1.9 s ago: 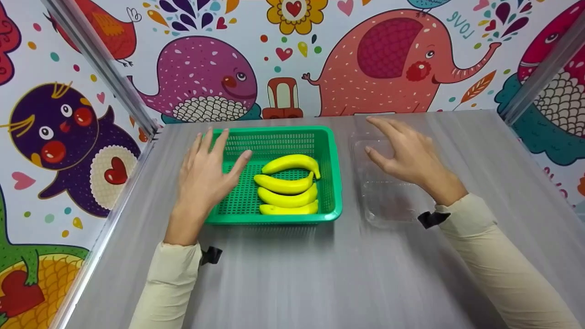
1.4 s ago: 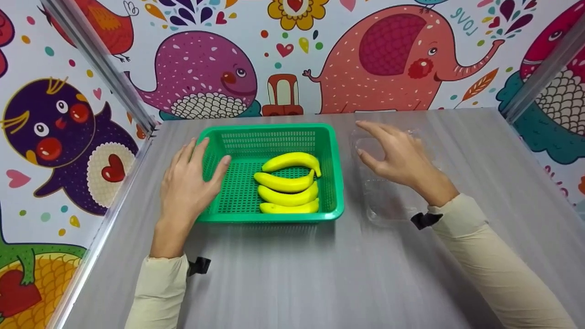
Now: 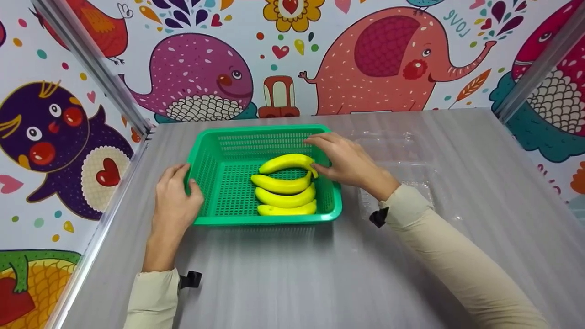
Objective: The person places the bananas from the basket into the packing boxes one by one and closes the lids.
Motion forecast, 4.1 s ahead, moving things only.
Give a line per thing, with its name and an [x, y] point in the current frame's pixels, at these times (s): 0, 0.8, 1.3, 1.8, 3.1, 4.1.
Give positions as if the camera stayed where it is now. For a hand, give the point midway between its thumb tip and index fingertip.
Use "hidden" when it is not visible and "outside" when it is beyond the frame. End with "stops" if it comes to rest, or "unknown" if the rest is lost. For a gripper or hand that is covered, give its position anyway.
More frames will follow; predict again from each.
right hand: [307, 159] [299, 163] [295, 171] [294, 166] [298, 169] [290, 168]

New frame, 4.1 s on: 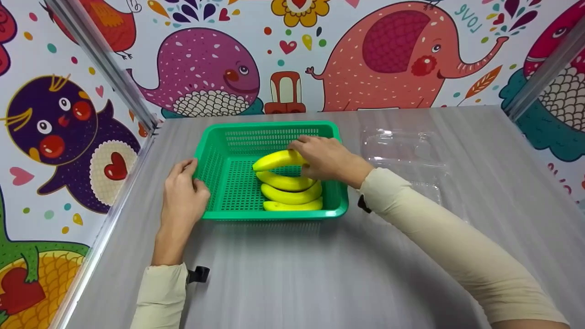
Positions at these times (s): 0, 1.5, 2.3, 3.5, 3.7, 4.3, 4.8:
yellow banana: [286, 157] [334, 136] [360, 148] [389, 164] [395, 168] [403, 175] [403, 179]
right hand: [297, 164] [343, 146] [369, 158] [398, 178] [404, 180] [411, 187] [413, 192]

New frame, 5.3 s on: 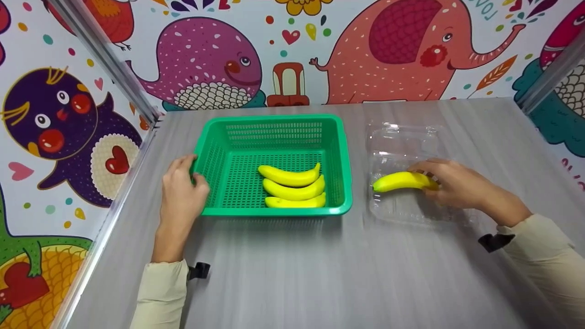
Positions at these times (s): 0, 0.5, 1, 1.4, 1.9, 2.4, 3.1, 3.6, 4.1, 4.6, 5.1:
right hand: [416, 186] [420, 189] [419, 188] [414, 182] [393, 172] [370, 170] [337, 171] [316, 176] [299, 174] [292, 172] [291, 176]

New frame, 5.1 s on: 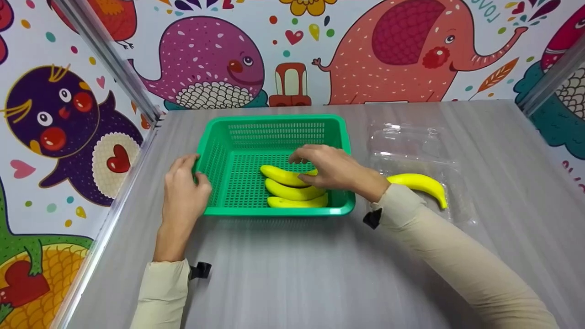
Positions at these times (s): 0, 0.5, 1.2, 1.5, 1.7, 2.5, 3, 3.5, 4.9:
yellow banana: [292, 178] [292, 178] [291, 178] [291, 178] [290, 178] [290, 177] [289, 176] [292, 172] [302, 170]
right hand: [293, 176] [289, 181] [292, 184] [294, 183] [295, 182] [294, 180] [296, 181] [299, 178] [316, 177]

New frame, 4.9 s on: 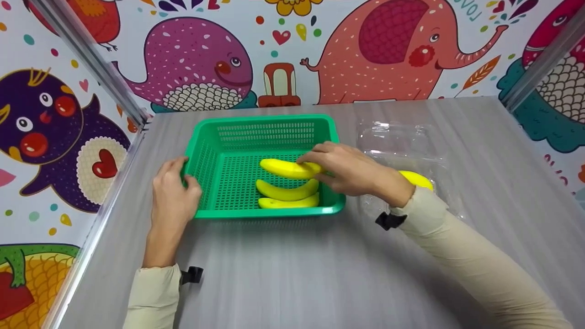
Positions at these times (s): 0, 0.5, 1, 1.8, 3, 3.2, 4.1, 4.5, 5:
yellow banana: [292, 170] [298, 164] [314, 158] [332, 164] [372, 175] [377, 178] [396, 190] [397, 196] [397, 203]
right hand: [306, 177] [311, 172] [327, 167] [345, 172] [384, 187] [388, 189] [409, 199] [411, 205] [410, 213]

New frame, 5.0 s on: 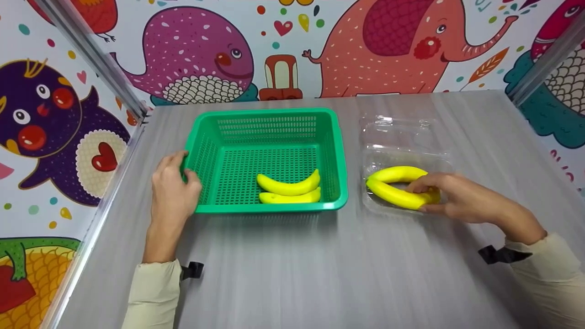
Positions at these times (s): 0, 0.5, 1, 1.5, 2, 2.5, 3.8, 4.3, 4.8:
right hand: [413, 208] [413, 210] [412, 211] [410, 207] [388, 186] [367, 179] [307, 186] [290, 190] [285, 190]

